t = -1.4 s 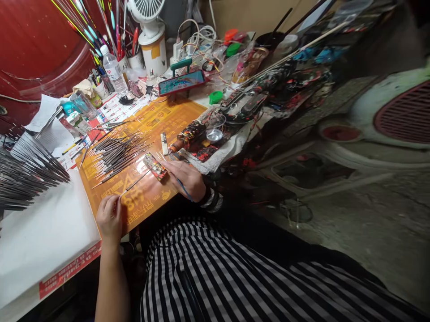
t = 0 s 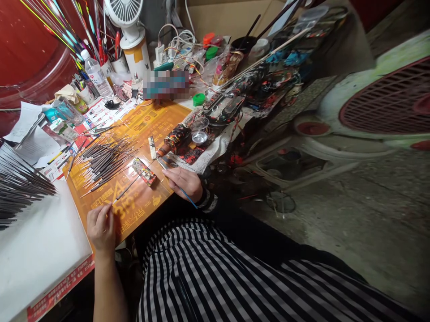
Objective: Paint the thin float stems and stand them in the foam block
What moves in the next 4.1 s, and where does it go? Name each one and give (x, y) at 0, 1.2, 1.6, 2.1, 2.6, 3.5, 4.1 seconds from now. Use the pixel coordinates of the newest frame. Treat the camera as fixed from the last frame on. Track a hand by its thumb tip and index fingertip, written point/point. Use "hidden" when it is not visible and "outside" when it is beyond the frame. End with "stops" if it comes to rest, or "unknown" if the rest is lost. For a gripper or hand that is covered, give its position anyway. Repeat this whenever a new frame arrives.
thin blue paintbrush: (180, 187) (178, 187) (181, 190) (167, 205) (167, 205) (167, 206) (162, 215)
right hand: (170, 182)/(160, 172) (170, 182)/(160, 173) (170, 184)/(163, 175) (157, 198)/(148, 192) (157, 196)/(146, 192) (157, 198)/(147, 193) (152, 208)/(143, 202)

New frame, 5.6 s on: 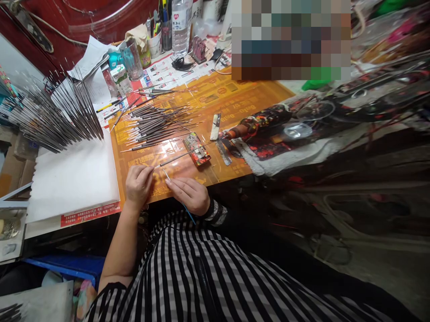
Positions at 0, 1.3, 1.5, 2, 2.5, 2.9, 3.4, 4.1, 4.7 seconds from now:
thin blue paintbrush: (181, 199) (186, 206) (185, 207) (184, 206) (181, 197) (185, 195) (269, 192) (378, 195) (363, 210)
thin dark float stem: (169, 162) (168, 161) (120, 151) (88, 133) hidden hidden hidden hidden hidden
smartphone in red case: (290, 45) (290, 45) (290, 45) (290, 45) (290, 45) (290, 45) (290, 45) (284, 21) outside
left hand: (152, 172)/(154, 169) (146, 173)/(149, 169) (111, 166)/(113, 165) (95, 145)/(96, 145) (93, 141)/(92, 142) (89, 144)/(90, 147) (158, 105)/(155, 107) (240, 63)/(248, 26) (190, 3)/outside
right hand: (173, 191)/(164, 184) (177, 198)/(168, 193) (175, 198)/(167, 194) (175, 198)/(166, 193) (171, 192)/(164, 184) (175, 191)/(168, 182) (245, 179)/(244, 165) (334, 176)/(345, 154) (317, 185)/(331, 168)

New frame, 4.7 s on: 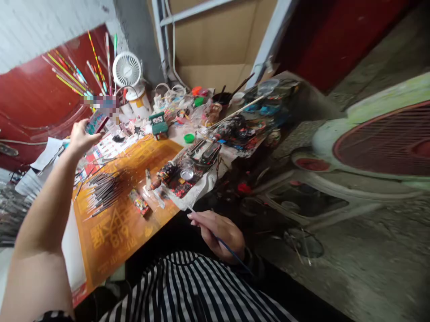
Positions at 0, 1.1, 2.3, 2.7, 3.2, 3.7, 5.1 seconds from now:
thin blue paintbrush: (218, 240) (109, 194) (118, 197) (120, 194) (113, 200) (111, 203) (141, 213)
smartphone in red case: (99, 118) (85, 193) (98, 200) (99, 201) (100, 202) (100, 201) (105, 204)
pale pink charging cable: (120, 97) (138, 168) (133, 171) (132, 171) (128, 172) (128, 172) (125, 171)
left hand: (105, 133)/(89, 120) (64, 215)/(39, 197) (97, 209)/(104, 199) (98, 209)/(104, 200) (99, 211)/(105, 201) (100, 211)/(105, 201) (109, 220)/(104, 206)
right hand: (202, 224)/(191, 216) (97, 211)/(100, 181) (104, 193)/(106, 185) (106, 193)/(108, 181) (109, 198)/(99, 193) (109, 202)/(96, 199) (137, 218)/(127, 216)

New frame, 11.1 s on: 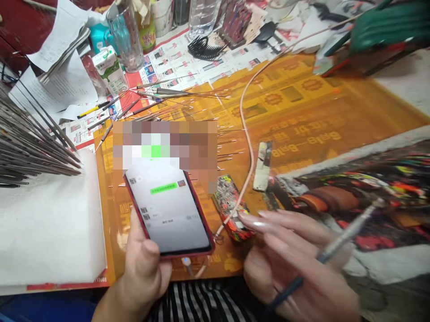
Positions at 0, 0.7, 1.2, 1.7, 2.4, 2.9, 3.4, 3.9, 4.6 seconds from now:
thin blue paintbrush: (328, 252) (286, 275) (288, 264) (285, 275) (284, 271) (240, 290) (224, 289) (177, 306) hidden
smartphone in red case: (167, 199) (160, 175) (162, 182) (157, 178) (158, 181) (153, 174) (150, 174) (122, 170) hidden
pale pink charging cable: (247, 139) (271, 155) (261, 155) (269, 156) (256, 160) (270, 166) (278, 170) hidden hidden
left hand: (147, 238)/(151, 190) (144, 218)/(149, 182) (167, 240)/(146, 187) (161, 237)/(142, 186) (168, 246)/(140, 194) (158, 245)/(137, 186) (141, 251)/(132, 190) outside/(115, 233) (182, 321)/(189, 288)
right hand: (245, 236)/(246, 240) (235, 241)/(244, 252) (234, 240)/(241, 244) (231, 250)/(239, 254) (230, 246)/(236, 251) (201, 267)/(191, 279) (172, 261)/(194, 244) unknown

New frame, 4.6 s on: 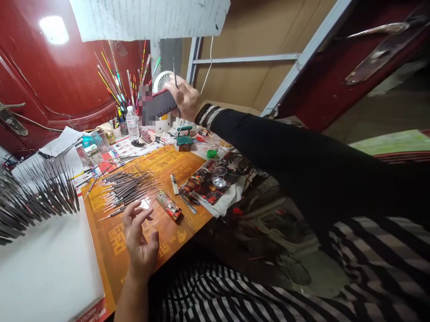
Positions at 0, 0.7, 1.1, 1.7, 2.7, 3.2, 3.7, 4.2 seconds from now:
thin blue paintbrush: (176, 80) (192, 116) (202, 141) (230, 202) hidden (190, 122) (188, 121) (207, 131)
smartphone in red case: (160, 104) (183, 133) stops
pair of thin dark float stems: (116, 213) (116, 213) (116, 213) (122, 209) (138, 213) (138, 213) (139, 215) (136, 218)
left hand: (155, 228)/(153, 210) (163, 225)/(167, 217) (157, 217)/(161, 215) (130, 213)/(123, 201) (127, 230)/(123, 226) (128, 232)/(125, 227) (129, 233)/(126, 227) (125, 238)/(125, 237)
right hand: (169, 103)/(171, 99) (192, 131)/(191, 121) unknown

